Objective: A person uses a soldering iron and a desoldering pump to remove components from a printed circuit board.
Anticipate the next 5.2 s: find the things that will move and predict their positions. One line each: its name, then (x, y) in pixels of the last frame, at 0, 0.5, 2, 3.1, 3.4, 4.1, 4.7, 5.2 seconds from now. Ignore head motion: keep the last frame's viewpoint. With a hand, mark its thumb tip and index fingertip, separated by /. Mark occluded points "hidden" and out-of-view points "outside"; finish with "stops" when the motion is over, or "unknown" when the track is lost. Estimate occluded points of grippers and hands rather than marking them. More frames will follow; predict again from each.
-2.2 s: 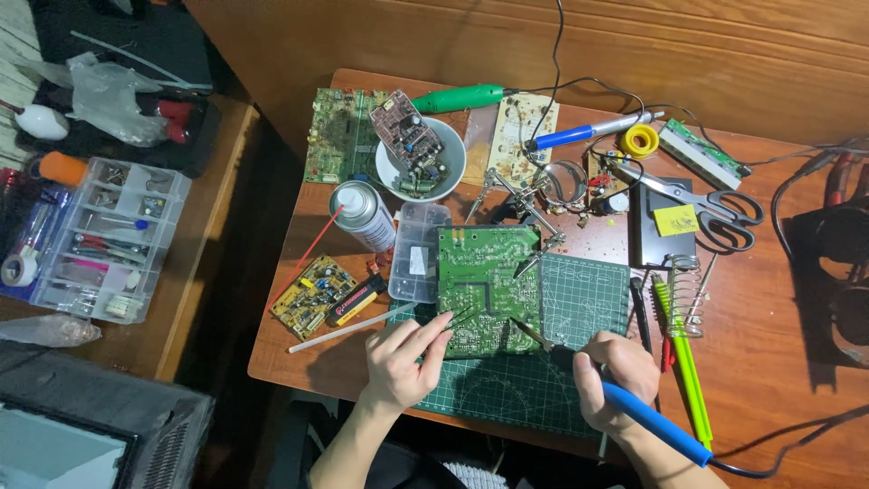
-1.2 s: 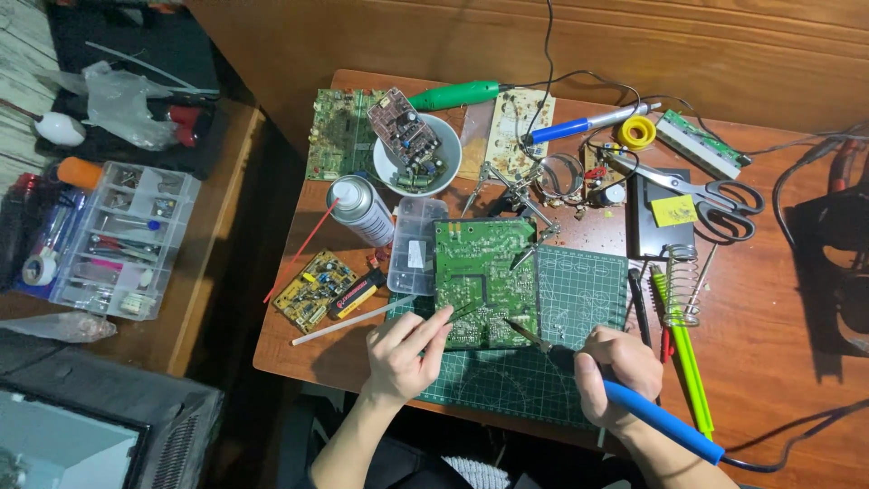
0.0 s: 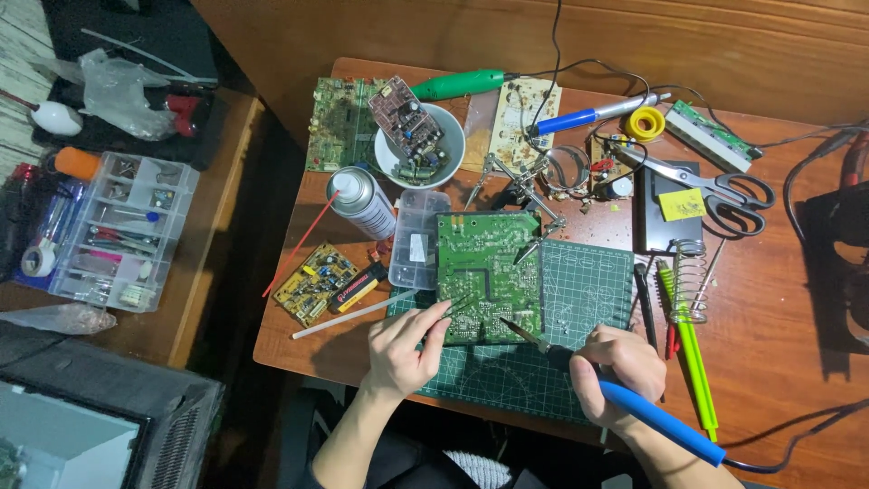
blue-handled soldering iron: (614, 391) (620, 395) (604, 383) (604, 379) stops
right hand: (577, 355)/(581, 370) (587, 360)/(594, 371) (565, 348)/(573, 363) stops

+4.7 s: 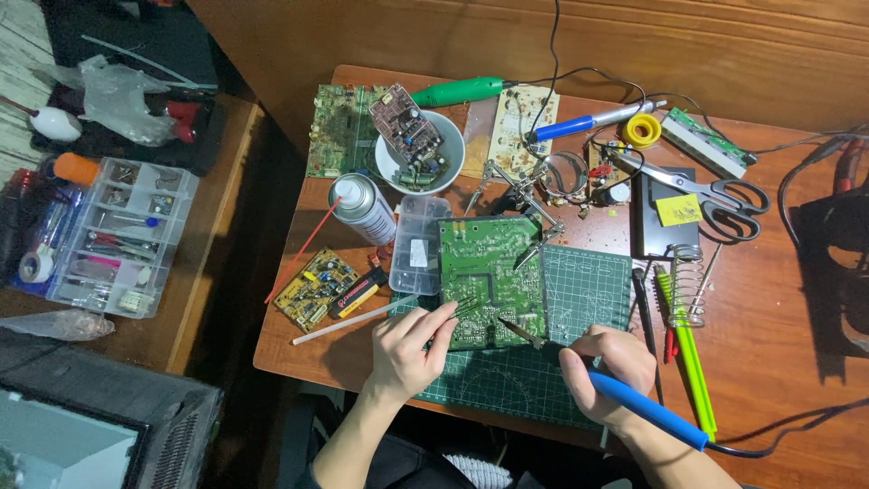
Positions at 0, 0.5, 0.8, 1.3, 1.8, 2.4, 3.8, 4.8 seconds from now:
right hand: (565, 349)/(571, 362) (565, 347)/(575, 363) (565, 349)/(574, 364) (563, 345)/(572, 363) (563, 347)/(573, 364) (564, 346)/(571, 363) (565, 353)/(569, 367) (556, 359)/(558, 374)

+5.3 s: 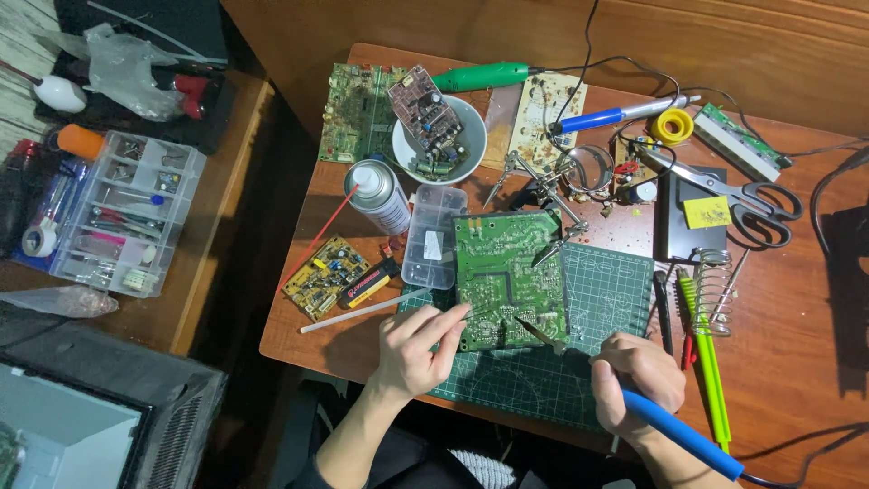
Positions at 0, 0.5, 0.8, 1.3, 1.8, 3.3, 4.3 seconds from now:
blue-handled soldering iron: (633, 401) (639, 417) (639, 415) (615, 406) (608, 403) (624, 408) (616, 410)
right hand: (599, 359)/(597, 377) (604, 376)/(615, 404) (602, 375)/(614, 401) (582, 370)/(584, 386) (575, 364)/(573, 381) (592, 368)/(599, 391) (584, 365)/(587, 388)

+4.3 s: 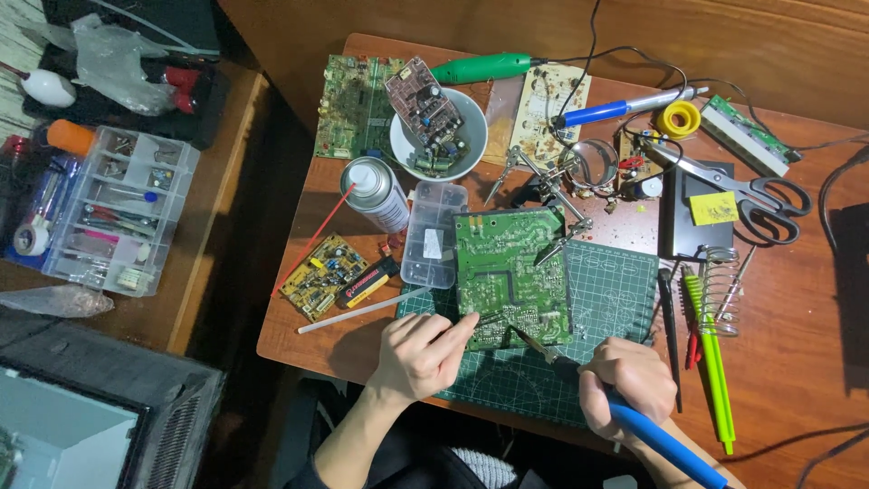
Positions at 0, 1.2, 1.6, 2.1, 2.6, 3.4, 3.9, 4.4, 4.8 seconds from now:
blue-handled soldering iron: (621, 413) (617, 414) (619, 416) (623, 412) (624, 409) (635, 399) (645, 403) stops
right hand: (587, 367)/(590, 391) (583, 370)/(586, 392) (587, 371)/(590, 395) (589, 369)/(593, 390) (591, 364)/(591, 386) (602, 358)/(607, 382) (614, 364)/(608, 372) (615, 364)/(616, 378) (614, 364)/(608, 373)

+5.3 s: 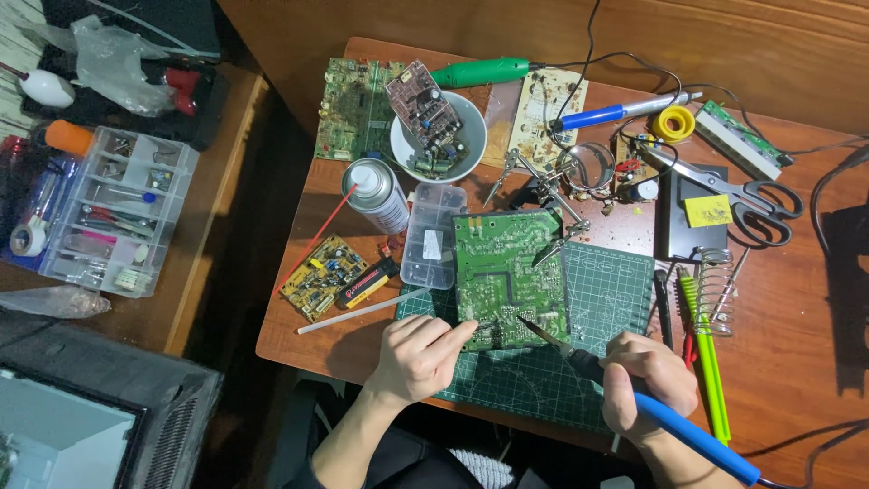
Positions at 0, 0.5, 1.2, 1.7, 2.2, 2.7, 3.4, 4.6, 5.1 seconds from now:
blue-handled soldering iron: (642, 402) (642, 403) (641, 402) (641, 403) (641, 403) (625, 387) (629, 381) (637, 426) (637, 425)
black tweezers: (475, 327) (478, 326) (477, 325) (478, 326) (475, 327) (474, 324) (475, 324) (460, 344) (466, 349)
left hand: (452, 328)/(475, 324) (462, 328)/(477, 322) (458, 328)/(478, 323) (458, 328)/(477, 323) (454, 328)/(472, 323) (456, 327)/(470, 320) (460, 326)/(472, 320) (450, 346)/(459, 338) (456, 354)/(464, 344)
right hand: (611, 363)/(606, 374) (610, 365)/(608, 380) (607, 365)/(606, 378) (609, 364)/(604, 376) (610, 366)/(611, 380) (592, 351)/(599, 373) (598, 346)/(603, 372) (599, 387)/(609, 409) (601, 384)/(611, 409)

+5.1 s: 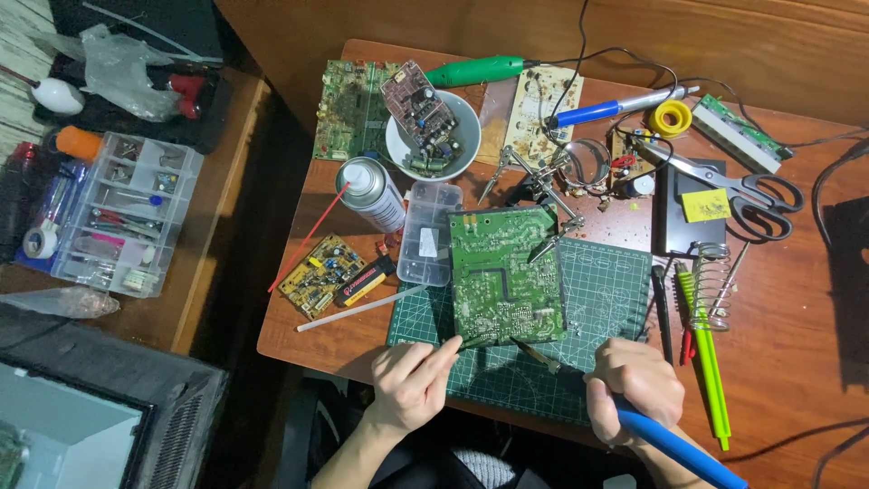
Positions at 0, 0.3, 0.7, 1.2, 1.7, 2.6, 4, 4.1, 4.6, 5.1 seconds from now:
blue-handled soldering iron: (629, 420) (628, 418) (628, 416) (625, 413) (624, 412) (622, 411) (608, 404) stops
right hand: (592, 379)/(604, 404) (592, 377)/(604, 405) (592, 374)/(604, 402) (588, 372)/(599, 400) (589, 373)/(597, 396) (584, 370)/(598, 397) (574, 367)/(586, 391) stops

